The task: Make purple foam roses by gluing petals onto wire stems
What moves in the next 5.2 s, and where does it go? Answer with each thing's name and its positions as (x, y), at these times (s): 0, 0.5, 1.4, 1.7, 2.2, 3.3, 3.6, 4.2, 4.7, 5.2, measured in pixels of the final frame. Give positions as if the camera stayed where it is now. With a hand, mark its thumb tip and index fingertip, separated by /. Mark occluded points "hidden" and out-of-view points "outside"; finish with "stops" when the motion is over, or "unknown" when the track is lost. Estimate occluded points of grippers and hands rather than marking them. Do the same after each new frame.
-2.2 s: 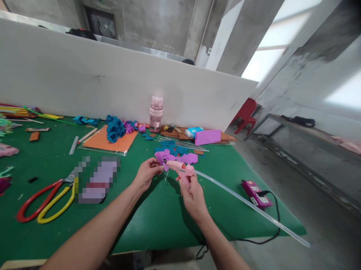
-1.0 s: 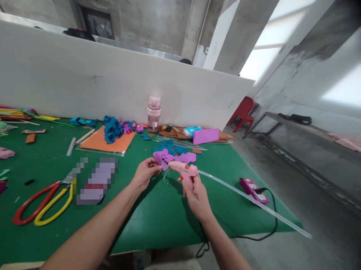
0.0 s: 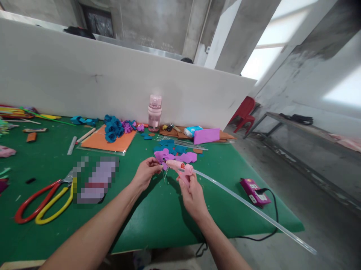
pink hot glue gun: (183, 169) (182, 169) (184, 170) (195, 168) (206, 172) (204, 176) stops
purple foam rose on wire stem: (162, 157) (162, 158) (161, 158) (160, 158) (164, 158) (158, 156) (158, 155) (158, 154) (155, 155) (152, 153)
left hand: (165, 166)/(159, 164) (165, 167)/(160, 164) (164, 166)/(159, 164) (164, 165)/(160, 162) (166, 168)/(165, 159) (163, 163)/(158, 156) (164, 164)/(159, 156) (163, 164)/(158, 156) (162, 163)/(157, 157) (160, 162)/(153, 157)
right hand: (182, 179)/(182, 170) (181, 179)/(181, 169) (183, 181)/(182, 171) (194, 177)/(193, 174) (209, 177)/(211, 185) (169, 161)/(164, 158) (167, 162)/(163, 157) (165, 163)/(160, 158) (163, 166)/(157, 158) (174, 157)/(170, 158)

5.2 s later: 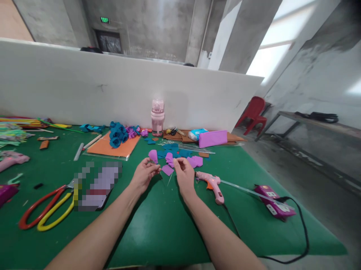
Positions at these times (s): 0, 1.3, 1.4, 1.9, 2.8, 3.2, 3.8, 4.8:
purple foam rose on wire stem: (153, 157) (161, 162) (162, 162) (164, 151) (183, 148) (178, 151) (167, 156) (163, 160)
left hand: (161, 166)/(155, 161) (166, 175)/(159, 162) (167, 175)/(160, 161) (162, 159)/(161, 145) (163, 160)/(161, 160) (162, 164)/(162, 157) (167, 168)/(168, 166) (157, 159)/(158, 158)
right hand: (176, 160)/(172, 162) (162, 170)/(162, 167) (163, 169)/(164, 167) (175, 157)/(170, 165) (180, 153)/(179, 154) (174, 157)/(173, 157) (168, 165)/(164, 163) (177, 156)/(170, 159)

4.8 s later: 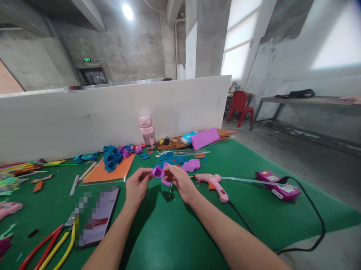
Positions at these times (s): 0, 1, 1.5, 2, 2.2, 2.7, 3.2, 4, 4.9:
purple foam rose on wire stem: (158, 173) (165, 177) (165, 177) (166, 179) (166, 178) (165, 176) (164, 172) (163, 174) (165, 178)
left hand: (151, 173)/(153, 171) (160, 180)/(162, 181) (161, 181)/(162, 182) (161, 182)/(163, 182) (161, 182)/(163, 183) (160, 180)/(162, 180) (158, 179)/(160, 178) (160, 179)/(161, 179) (161, 182)/(163, 182)
right hand: (169, 165)/(165, 170) (166, 169)/(163, 172) (167, 168)/(164, 173) (166, 169)/(167, 175) (166, 170)/(166, 175) (167, 168)/(168, 174) (168, 167)/(168, 173) (168, 169)/(168, 174) (167, 170)/(169, 176)

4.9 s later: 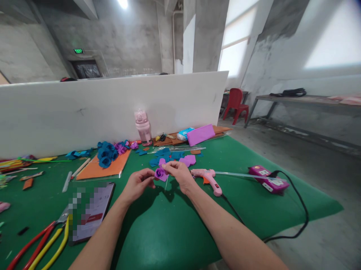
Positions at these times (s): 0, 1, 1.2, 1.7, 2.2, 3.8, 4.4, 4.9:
red and yellow scissors: (52, 234) (52, 234) (52, 234) (52, 234) (52, 234) (33, 261) (134, 215) (139, 212)
purple foam rose on wire stem: (160, 173) (150, 172) (153, 173) (155, 175) (152, 172) (156, 170) (157, 176) (158, 177)
left hand: (156, 178)/(158, 177) (154, 173)/(155, 173) (151, 172)/(151, 172) (153, 174)/(154, 174) (152, 171)/(152, 171) (96, 235)/(97, 214) (147, 218)/(147, 214) (148, 209)/(150, 221)
right hand: (162, 166)/(164, 171) (170, 156)/(162, 165) (164, 162)/(160, 166) (160, 166)/(158, 170) (160, 169)/(157, 166) (150, 180)/(149, 178) (149, 183)/(147, 183) (151, 183)/(149, 185)

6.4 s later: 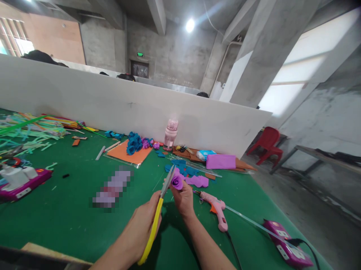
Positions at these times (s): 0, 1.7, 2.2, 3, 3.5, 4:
red and yellow scissors: (160, 202) hidden (162, 201) (157, 202) (145, 207) (149, 208)

